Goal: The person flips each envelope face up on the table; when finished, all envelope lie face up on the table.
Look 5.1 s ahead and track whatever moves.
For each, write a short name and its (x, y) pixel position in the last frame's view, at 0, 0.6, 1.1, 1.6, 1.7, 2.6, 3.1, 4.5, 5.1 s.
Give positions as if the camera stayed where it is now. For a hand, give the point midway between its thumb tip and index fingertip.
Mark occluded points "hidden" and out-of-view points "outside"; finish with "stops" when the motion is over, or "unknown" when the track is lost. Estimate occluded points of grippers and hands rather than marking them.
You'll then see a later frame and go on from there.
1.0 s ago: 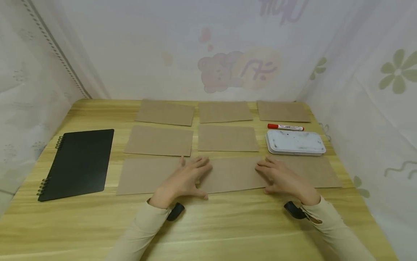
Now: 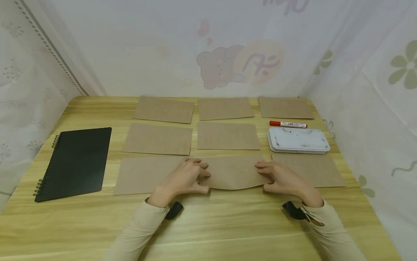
brown paper envelope: (233, 173) (234, 172) (234, 171) (234, 168) (234, 168) (234, 162) (234, 160) (234, 170) (234, 172)
left hand: (205, 184) (206, 181) (207, 178) (207, 174) (206, 173) (192, 164) (194, 163) (203, 170) (203, 175)
right hand: (258, 178) (248, 178) (249, 180) (245, 178) (247, 178) (263, 163) (263, 158) (254, 167) (252, 170)

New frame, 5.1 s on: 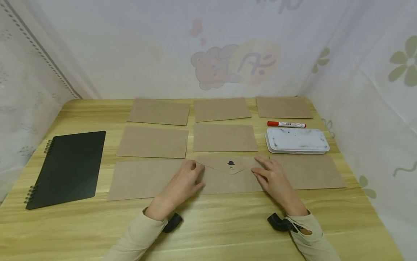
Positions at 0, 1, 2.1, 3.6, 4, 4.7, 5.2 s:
brown paper envelope: (150, 179) (150, 179) (150, 179) (150, 176) (148, 175) (143, 173) (142, 171)
left hand: (199, 178) (174, 169) (123, 184) (119, 187) (115, 182) (110, 176) (109, 175)
right hand: (250, 173) (251, 173) (176, 186) (175, 183) (174, 178) (167, 168) (168, 164)

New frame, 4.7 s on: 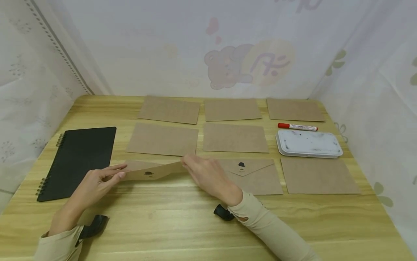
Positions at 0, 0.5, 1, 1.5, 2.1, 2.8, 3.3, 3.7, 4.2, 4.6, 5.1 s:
brown paper envelope: (154, 170) (153, 168) (148, 164) (151, 167) (153, 175) (156, 177) stops
left hand: (120, 173) (119, 170) (100, 163) (109, 166) (119, 170) (124, 174) (126, 174) (125, 171) (117, 151) (120, 136) (133, 142)
right hand: (178, 166) (179, 162) (181, 160) (180, 159) (180, 165) (178, 171) (180, 175) (180, 171) (189, 155) (179, 145) (184, 151)

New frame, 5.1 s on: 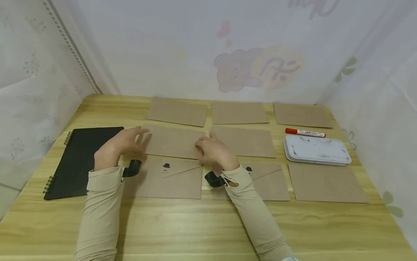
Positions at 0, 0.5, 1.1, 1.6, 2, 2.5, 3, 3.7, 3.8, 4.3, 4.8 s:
brown paper envelope: (173, 141) (175, 139) (174, 134) (169, 132) (166, 130) (167, 128) (165, 130) (171, 135) (172, 136) (174, 141) (174, 139)
left hand: (141, 142) (148, 144) (147, 143) (139, 136) (137, 134) (139, 128) (130, 115) (143, 130) (144, 131) (147, 136) (148, 136)
right hand: (192, 153) (191, 151) (195, 133) (187, 133) (185, 134) (188, 127) (190, 126) (193, 132) (193, 133) (192, 139) (192, 140)

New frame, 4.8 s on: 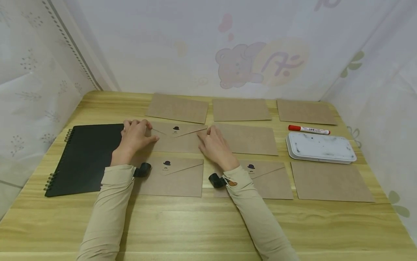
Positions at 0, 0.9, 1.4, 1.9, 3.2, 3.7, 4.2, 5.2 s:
brown paper envelope: (245, 139) (245, 139) (245, 139) (247, 137) (249, 138) (249, 136) (248, 135) (247, 125)
left hand: (148, 133) (174, 129) (219, 136) (219, 145) (223, 144) (225, 139) (225, 135) (217, 121)
right hand: (193, 138) (262, 135) (271, 146) (271, 146) (272, 147) (269, 145) (266, 139) (273, 120)

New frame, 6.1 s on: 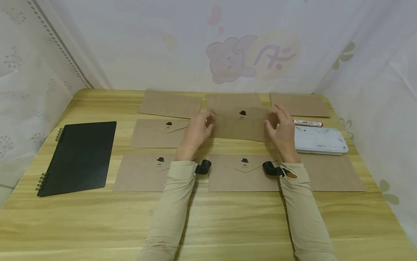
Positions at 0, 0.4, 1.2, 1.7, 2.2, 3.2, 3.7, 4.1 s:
brown paper envelope: (241, 124) (240, 129) (239, 132) stops
left hand: (209, 122) (211, 129) (214, 134) (214, 134) (214, 131) (304, 190) (296, 188) (299, 185)
right hand: (264, 117) (258, 124) (255, 132) (251, 134) (250, 131) (346, 180) (345, 185) (349, 188)

